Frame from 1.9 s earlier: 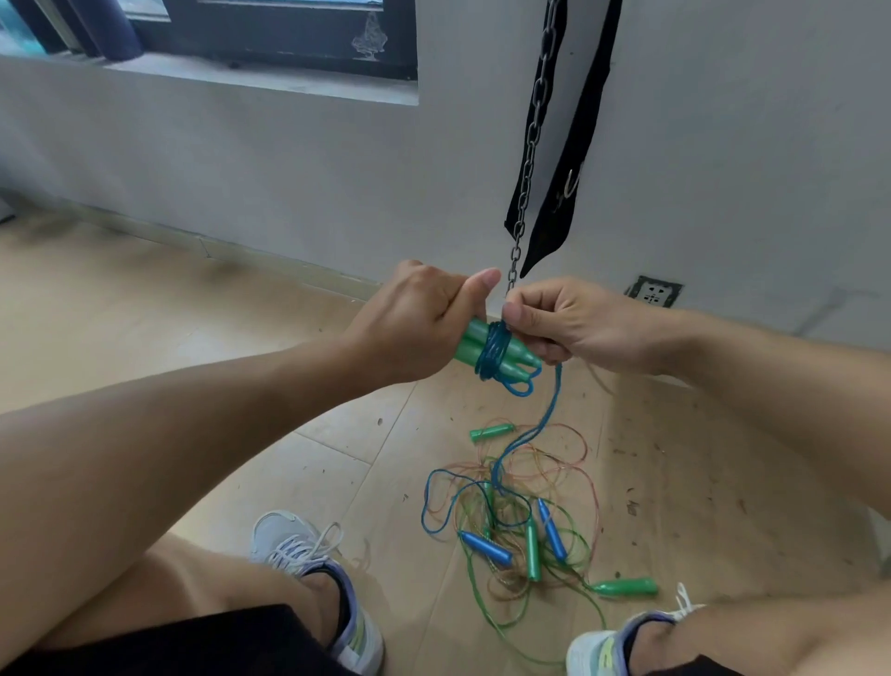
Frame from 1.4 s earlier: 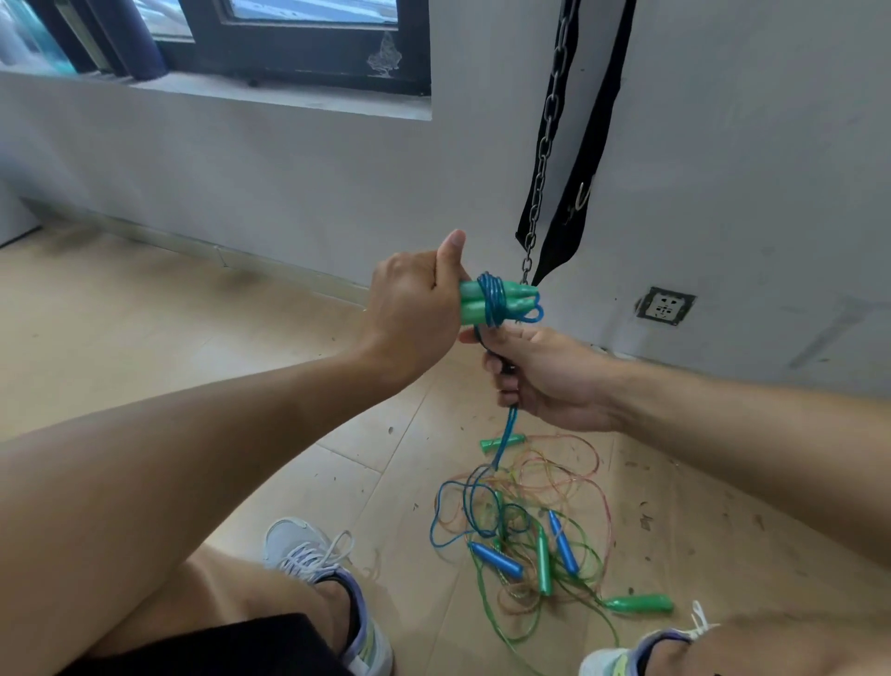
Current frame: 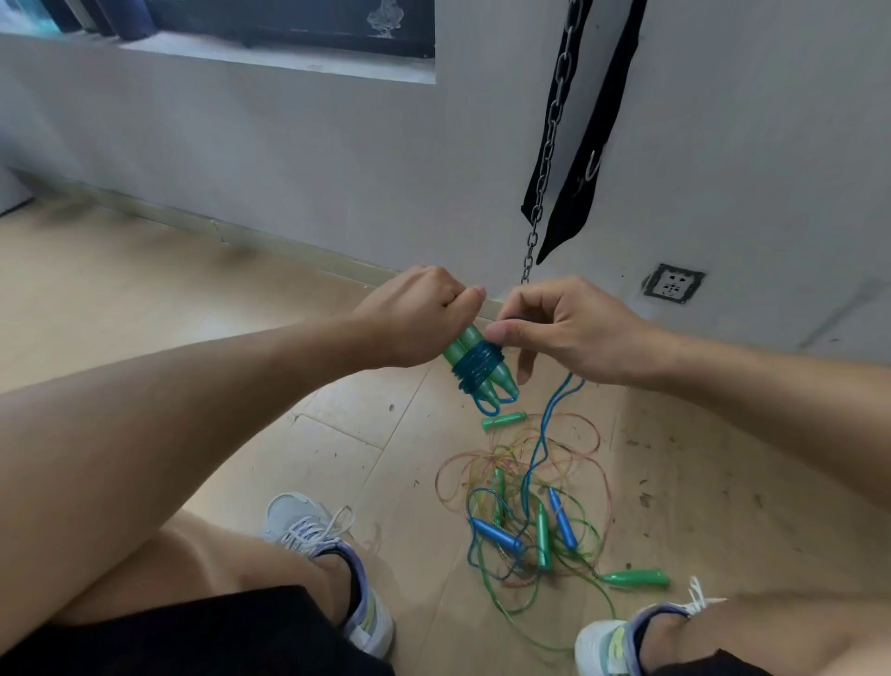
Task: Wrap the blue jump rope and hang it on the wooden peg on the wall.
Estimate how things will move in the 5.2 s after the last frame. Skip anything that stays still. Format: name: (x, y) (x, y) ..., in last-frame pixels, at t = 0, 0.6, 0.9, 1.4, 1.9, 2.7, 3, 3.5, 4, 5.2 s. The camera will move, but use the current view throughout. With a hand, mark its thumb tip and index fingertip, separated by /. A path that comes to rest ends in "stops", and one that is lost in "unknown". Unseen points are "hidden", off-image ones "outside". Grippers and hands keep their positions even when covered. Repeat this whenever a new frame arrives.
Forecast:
blue jump rope with green handles: (477, 365) (485, 295) (457, 309) (484, 349) (495, 300) (490, 338) (493, 322) (459, 300) (484, 344) (457, 326)
left hand: (476, 283)/(437, 319) (439, 243)/(440, 291) (426, 237)/(417, 302) (479, 262)/(438, 307) (460, 243)/(448, 287) (488, 248)/(445, 299) (478, 246)/(448, 299) (422, 231)/(421, 298) (482, 262)/(442, 308) (447, 246)/(419, 305)
right hand: (485, 332)/(497, 342) (480, 336)/(457, 347) (451, 334)/(458, 377) (495, 290)/(516, 322) (491, 299)/(485, 325) (495, 277)/(551, 300) (515, 285)/(508, 310) (441, 356)/(425, 366) (500, 288)/(510, 313) (477, 325)/(499, 362)

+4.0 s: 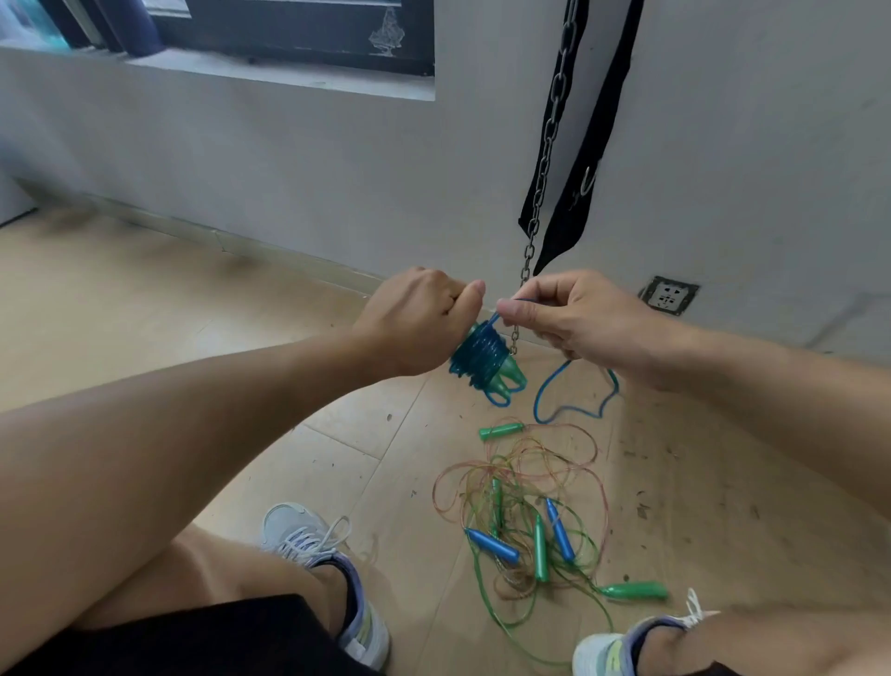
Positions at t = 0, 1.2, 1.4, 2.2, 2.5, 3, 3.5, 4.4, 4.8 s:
blue jump rope with green handles: (480, 355) (453, 337) (468, 346) (452, 319) (446, 295) (464, 319) (484, 340) stops
left hand: (479, 275)/(439, 320) (444, 259)/(417, 316) (473, 269)/(422, 313) (478, 272)/(447, 307) (456, 252)/(439, 293) (482, 272)/(423, 313) (522, 325)/(446, 333) (510, 345)/(456, 343) (506, 328)/(463, 350)
right hand: (495, 301)/(505, 325) (473, 336)/(494, 373) (493, 304)/(507, 338) (508, 340)/(512, 366) (499, 324)/(494, 333) (450, 343)/(461, 388) (492, 318)/(508, 333) (524, 360)/(516, 357) (522, 333)/(513, 329)

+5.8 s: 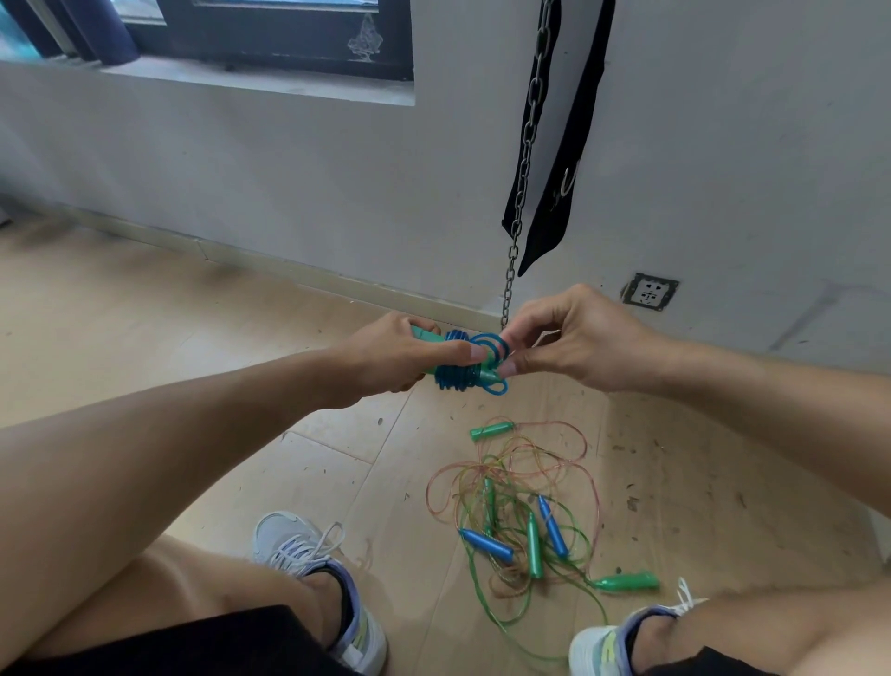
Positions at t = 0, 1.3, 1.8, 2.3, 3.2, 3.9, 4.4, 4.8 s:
blue jump rope with green handles: (457, 361) (470, 364) (468, 341) (469, 351) (470, 357) (458, 331) (443, 301) (443, 294)
left hand: (489, 354)/(456, 371) (498, 350)/(500, 333) (488, 326)/(485, 309) (491, 340)/(486, 326) (497, 344)/(494, 339) (481, 302)/(474, 317) (446, 242)/(435, 296) (445, 254)/(441, 302)
right hand: (500, 372)/(495, 355) (513, 391)/(504, 369) (504, 347)/(486, 355) (509, 356)/(484, 352) (520, 374)/(510, 358) (513, 344)/(501, 329) (508, 356)/(502, 342) (534, 252)/(523, 275)

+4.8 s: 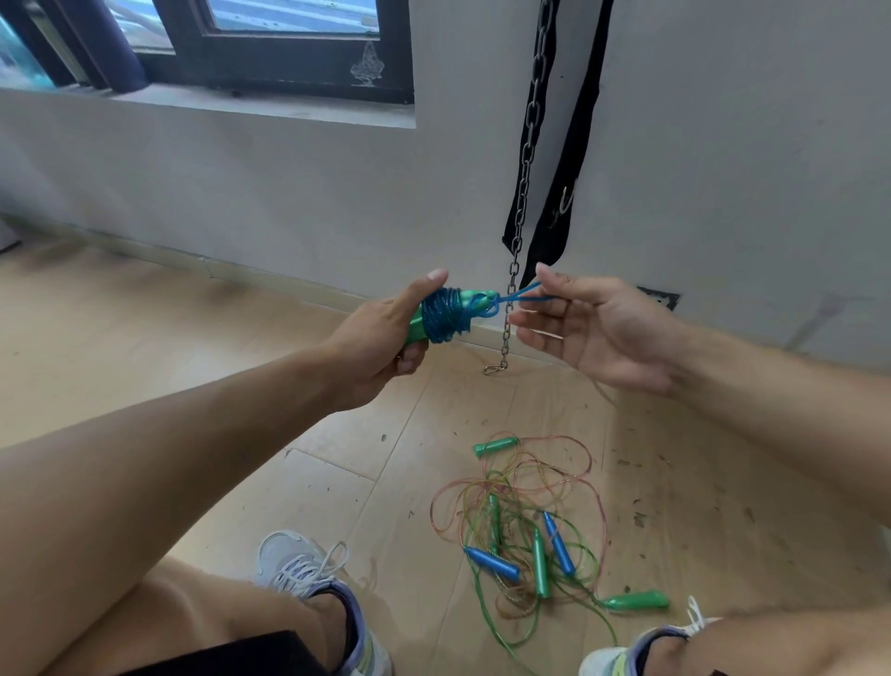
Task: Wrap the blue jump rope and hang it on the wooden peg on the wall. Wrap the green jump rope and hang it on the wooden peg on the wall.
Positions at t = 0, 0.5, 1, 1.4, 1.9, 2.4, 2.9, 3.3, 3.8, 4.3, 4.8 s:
blue jump rope with green handles: (445, 315) (553, 372) (549, 380) (511, 400) (524, 312) outside hidden hidden hidden hidden hidden
left hand: (448, 276)/(444, 322) (454, 335)/(449, 345) (494, 345)/(496, 350) (524, 348)/(522, 344) (511, 245)/(529, 250) outside unknown
right hand: (534, 274)/(524, 296) (522, 299)/(522, 315) (540, 297)/(538, 307) (523, 297)/(520, 307) (549, 236)/(545, 229) outside unknown

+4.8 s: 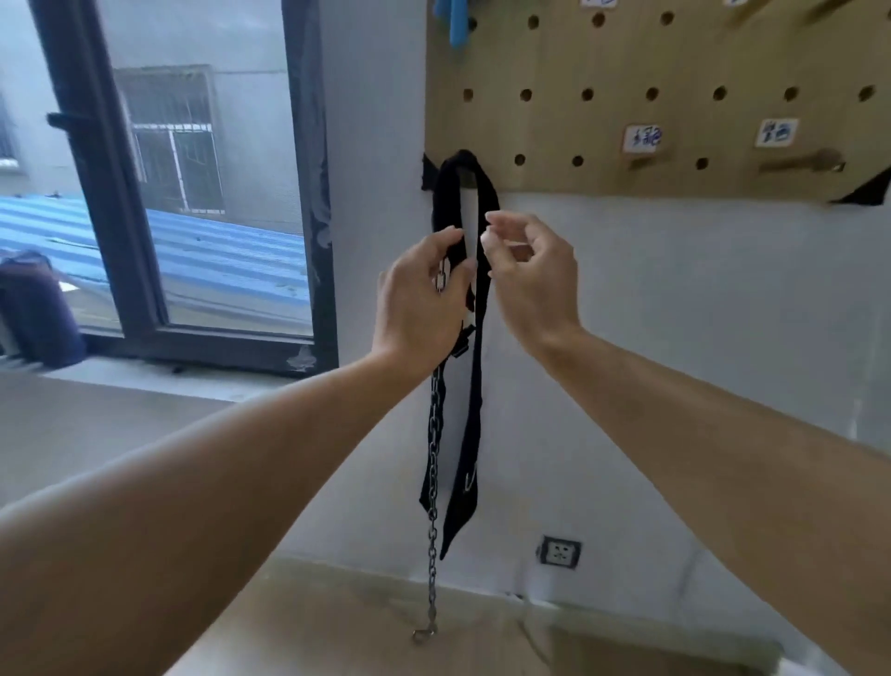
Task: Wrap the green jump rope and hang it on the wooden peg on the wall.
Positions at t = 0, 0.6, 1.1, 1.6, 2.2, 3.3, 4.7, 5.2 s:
left hand: (475, 258)/(463, 229) outside outside outside outside (376, 642)/(370, 620) (307, 583)/(328, 559) (334, 589)/(353, 569)
right hand: (487, 230)/(483, 213) outside/(448, 667) outside outside (466, 547)/(473, 564) (457, 637)/(463, 647) (440, 617)/(458, 654) (418, 628)/(431, 632)

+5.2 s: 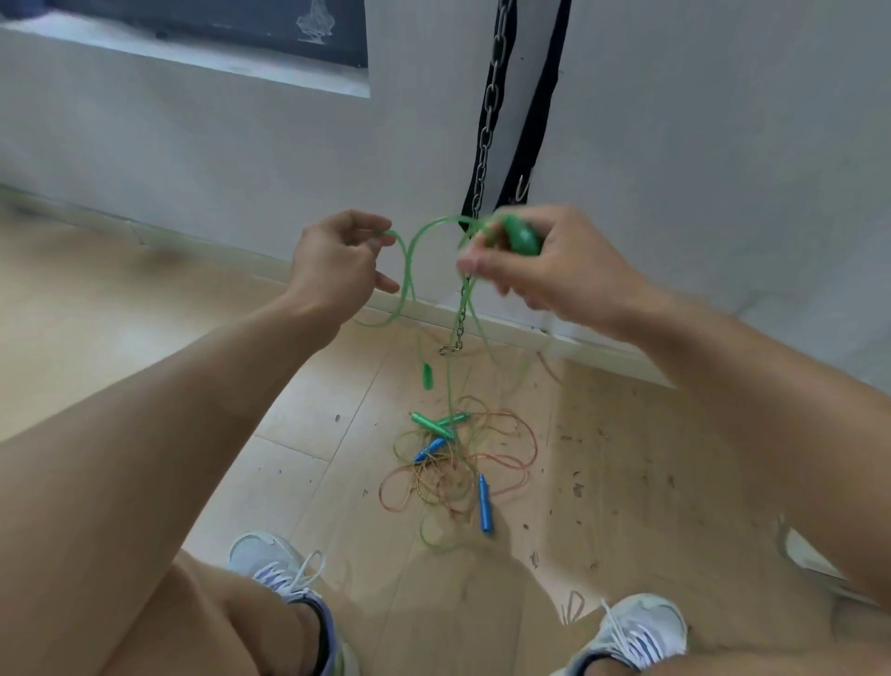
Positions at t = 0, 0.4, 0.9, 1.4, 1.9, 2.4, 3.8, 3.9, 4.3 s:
green jump rope: (432, 265) (450, 338) (447, 315) (469, 290) (516, 333) (495, 336) (491, 342) (498, 347) (490, 352)
left hand: (367, 240)/(387, 226) (415, 242)/(438, 236) (447, 272)/(466, 249) (410, 327)/(394, 317) (391, 324)/(373, 285) (484, 343)/(485, 366) (471, 278)/(483, 265) (468, 273)/(482, 262) (441, 265)/(454, 254)
right hand: (466, 255)/(477, 269) (479, 368)/(451, 361) (461, 293)/(479, 271) (579, 264)/(573, 277) (497, 346)/(505, 356) (494, 248)/(487, 267) (487, 380)/(512, 362) (483, 389)/(511, 371) (493, 393)/(496, 374)

